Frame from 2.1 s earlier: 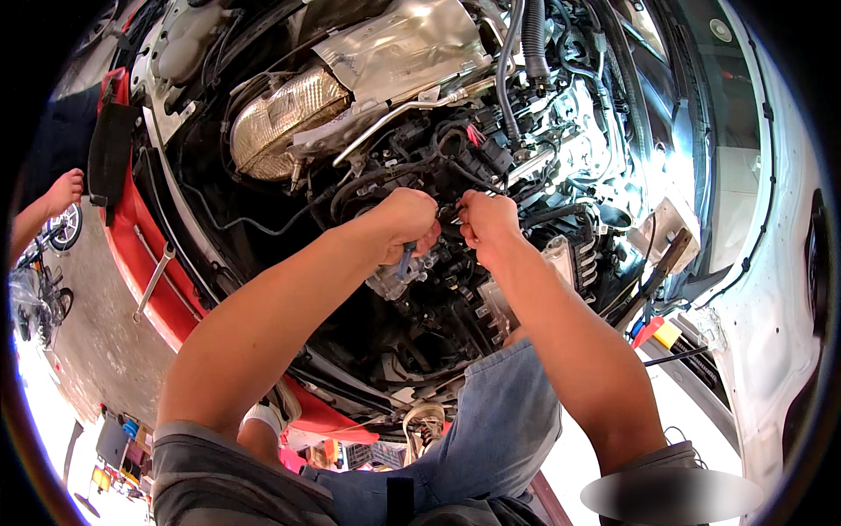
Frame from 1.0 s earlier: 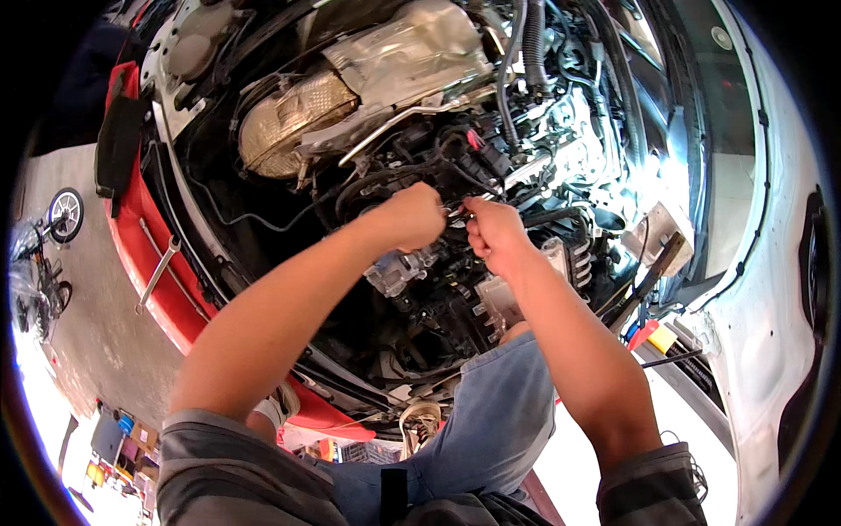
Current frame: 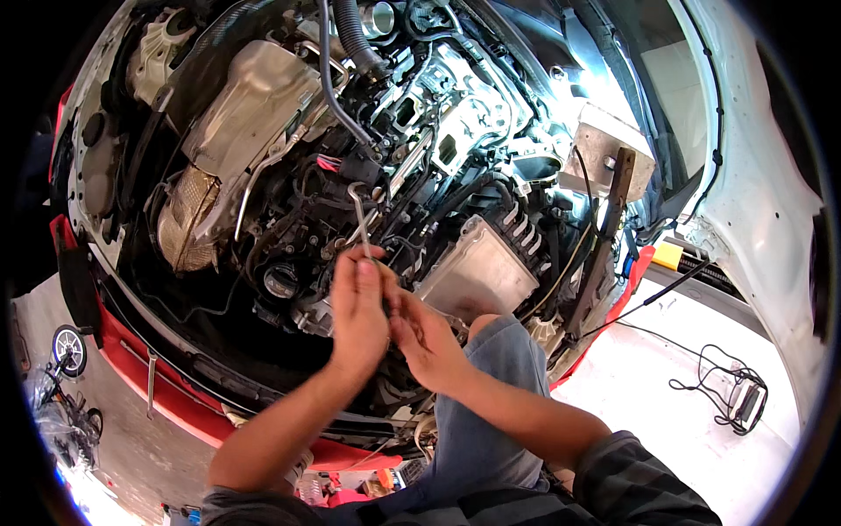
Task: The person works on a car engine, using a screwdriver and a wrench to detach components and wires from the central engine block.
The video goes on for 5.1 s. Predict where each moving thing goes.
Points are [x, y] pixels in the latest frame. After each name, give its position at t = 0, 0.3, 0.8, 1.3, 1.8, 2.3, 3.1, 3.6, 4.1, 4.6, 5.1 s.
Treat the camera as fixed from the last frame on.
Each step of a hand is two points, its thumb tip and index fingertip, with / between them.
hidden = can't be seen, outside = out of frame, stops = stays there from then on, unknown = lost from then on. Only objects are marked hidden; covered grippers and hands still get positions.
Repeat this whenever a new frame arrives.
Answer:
work lamp with long handle: [620, 181] [620, 181] [620, 181] [589, 167] [496, 44] [154, 82] [290, 6] [271, 22] [220, 166] stops
hook pick with teal and black handle: [367, 250] [423, 255] [362, 241] [435, 328] [310, 310] hidden hidden hidden [329, 272] [395, 255] [440, 244]
flat screwdriver with blue handle: hidden hidden hidden hidden hidden hidden hidden hidden hidden [428, 249] [429, 230]
left hand: [368, 261]/[381, 256] [426, 268]/[436, 257] [365, 254]/[377, 238] [454, 327]/[447, 317] [324, 343]/[326, 305] [204, 237]/[175, 243] [194, 99]/[170, 113] [227, 120]/[215, 123] [365, 269]/[361, 267] [413, 249]/[425, 244] [455, 259]/[432, 248]
right hand: [392, 322]/[390, 287] [419, 322]/[422, 284] [553, 266]/[583, 258] [549, 269]/[566, 269] [459, 220]/[481, 221] [186, 284]/[216, 262] [182, 389]/[192, 395] [268, 358]/[273, 319] [352, 338]/[347, 304] [446, 263]/[444, 264] [470, 270]/[455, 235]

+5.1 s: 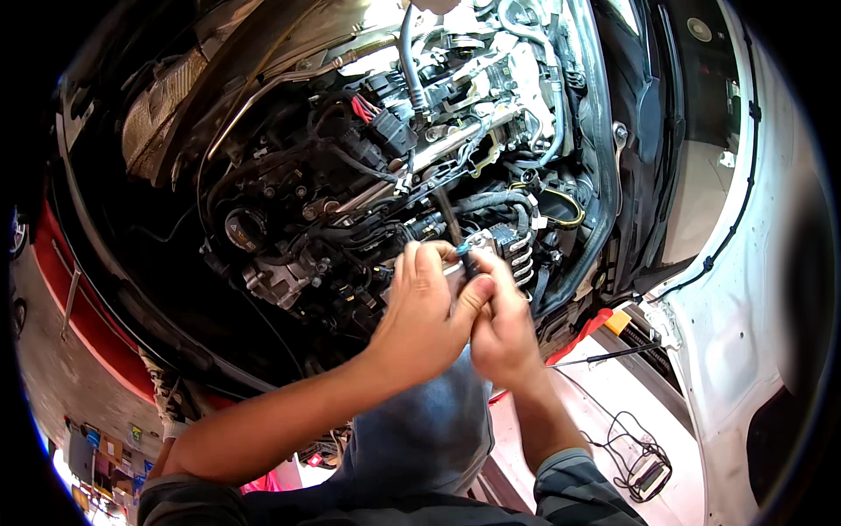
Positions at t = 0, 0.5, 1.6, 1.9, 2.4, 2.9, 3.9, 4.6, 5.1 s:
hook pick with teal and black handle: [460, 250] [475, 154] [467, 158] [467, 158] [458, 159] [436, 154] [422, 143] hidden hidden
flat screwdriver with blue handle: [453, 230] [335, 256] [338, 255] [340, 252] hidden hidden hidden [471, 231] hidden
left hand: [472, 272]/[449, 250] [417, 216]/[406, 195] [421, 222]/[414, 198] [422, 222]/[416, 197] [425, 224]/[396, 196] [414, 229]/[391, 197] [418, 222]/[400, 196] [451, 146]/[454, 158] [451, 140]/[462, 139]
right hand: [481, 289]/[480, 247] [476, 154]/[492, 165] [475, 154]/[490, 180] [471, 161]/[485, 174] [467, 174]/[475, 178] [435, 161]/[461, 166] [457, 166]/[458, 161] [459, 173]/[471, 177] [464, 155]/[470, 158]

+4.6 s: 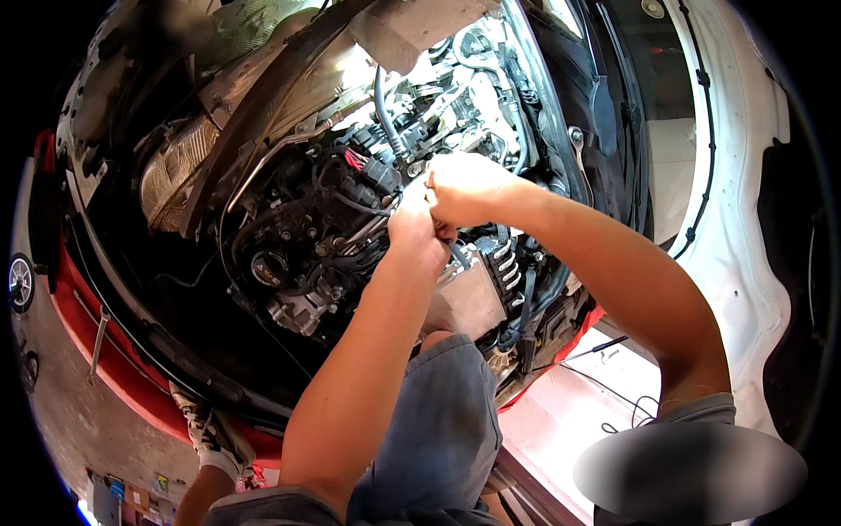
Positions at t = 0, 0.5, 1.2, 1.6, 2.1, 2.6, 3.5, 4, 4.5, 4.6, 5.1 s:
flat screwdriver with blue handle: [453, 249] hidden hidden hidden hidden [387, 230] hidden hidden hidden hidden hidden
left hand: [426, 180]/[429, 190] [425, 173]/[434, 171] [437, 165]/[445, 161] [437, 162]/[449, 161] [442, 162]/[454, 160] [387, 183]/[389, 191] [382, 203]/[373, 218] [374, 206]/[371, 221] [371, 208]/[350, 221] [377, 208]/[352, 216] [383, 212]/[362, 218]
right hand: [436, 202]/[447, 203] [437, 185]/[443, 187] [451, 189]/[456, 179] [445, 196]/[450, 185] [452, 191]/[452, 181] [574, 205]/[600, 199] [560, 201]/[590, 193] [439, 197]/[434, 192] [397, 193]/[400, 194] [400, 196]/[403, 196] [405, 198]/[405, 193]

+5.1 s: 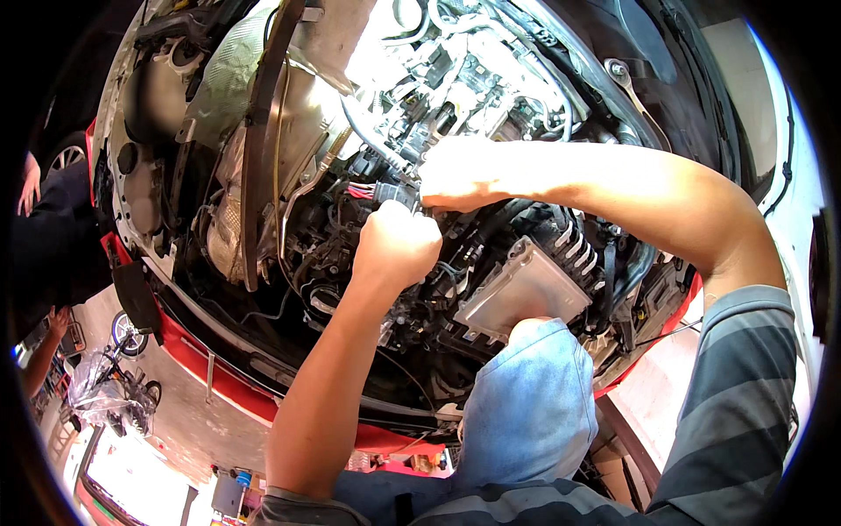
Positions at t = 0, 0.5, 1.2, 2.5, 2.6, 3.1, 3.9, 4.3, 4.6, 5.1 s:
hook pick with teal and black handle: hidden hidden [456, 245] [527, 159] [511, 157] [498, 135] [498, 145] hidden hidden hidden
flat screwdriver with blue handle: hidden hidden [408, 267] [405, 249] [412, 240] [408, 244] [418, 238] stops
left hand: [419, 225]/[405, 232] [422, 208]/[411, 217] [412, 292]/[401, 287] [480, 222]/[453, 192] [473, 211]/[459, 204] [474, 211]/[471, 214] [477, 210]/[475, 212] [471, 220]/[473, 215] stops
right hand: [443, 200]/[443, 194] [445, 184]/[449, 181] [472, 251]/[470, 246] [534, 174]/[528, 176] [514, 162]/[528, 180] [518, 149]/[527, 149] [503, 148]/[511, 146] [492, 146]/[499, 145] [506, 127]/[504, 121] [491, 139]/[483, 125]

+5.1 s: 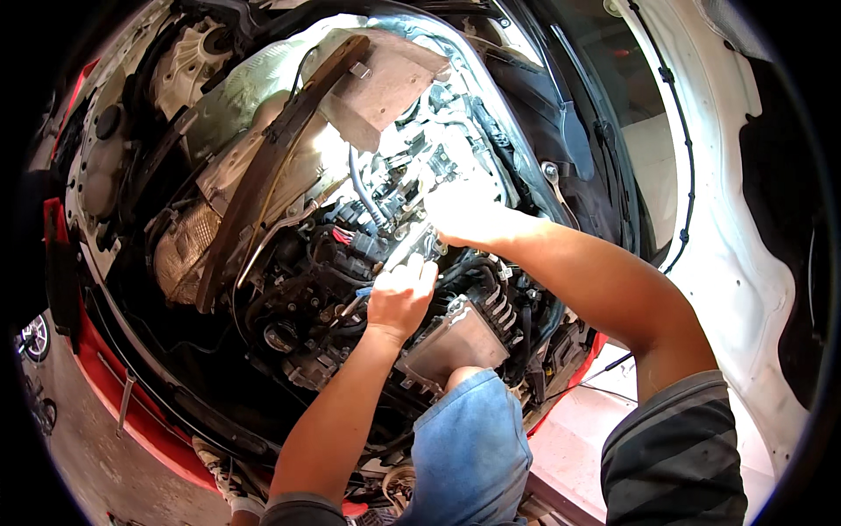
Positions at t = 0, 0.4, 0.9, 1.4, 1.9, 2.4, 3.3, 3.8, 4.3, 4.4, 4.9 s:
hook pick with teal and black handle: hidden hidden [435, 198] [452, 226] [452, 237] hidden hidden hidden hidden hidden hidden
flat screwdriver with blue handle: [368, 291] [367, 290] [373, 294] [393, 279] [393, 279] hidden hidden hidden [404, 263] [416, 273] [425, 281]
left hand: [421, 276]/[423, 275] [422, 275]/[424, 273] [430, 269]/[430, 262] [454, 236]/[441, 215] [445, 233]/[437, 225] [429, 228]/[419, 239] [415, 222]/[403, 235] [417, 221]/[411, 234] [422, 209]/[419, 218] [418, 214]/[419, 222] [415, 216]/[418, 226]
right hand: [444, 214]/[437, 201] [444, 215]/[445, 213] [449, 218]/[450, 213] [457, 238]/[461, 231] [433, 202]/[449, 199] [417, 212]/[416, 196] [428, 208]/[430, 206] [431, 213]/[440, 213] [418, 225]/[432, 230] [416, 225]/[430, 229] [421, 216]/[427, 225]

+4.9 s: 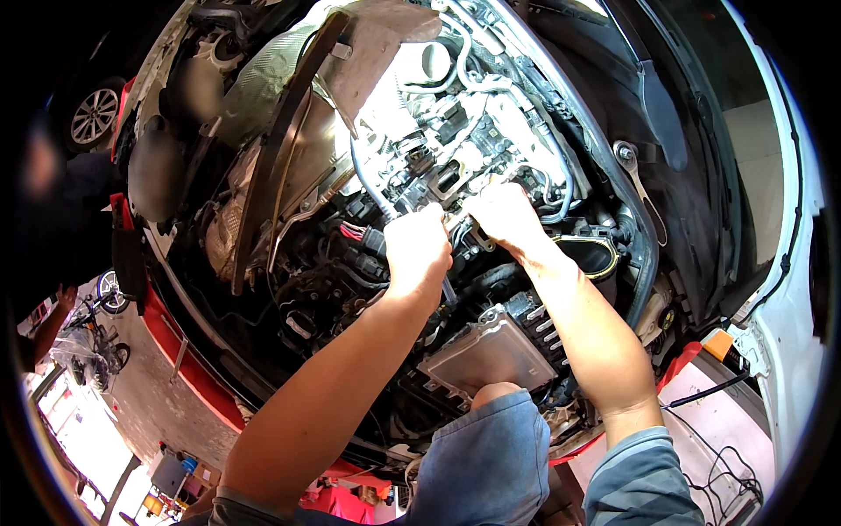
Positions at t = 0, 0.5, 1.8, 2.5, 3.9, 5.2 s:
hook pick with teal and black handle: hidden hidden [408, 267] [533, 243] [537, 173] hidden
left hand: [439, 208]/[442, 221] [441, 218]/[436, 234] [418, 260]/[412, 293] [493, 308]/[475, 261] [463, 267]/[464, 239] [481, 302]/[486, 290]
right hand: [464, 204]/[475, 214] [461, 202]/[474, 209] [479, 202]/[492, 225] [534, 246]/[525, 246] [542, 195]/[552, 199] [523, 177]/[529, 176]

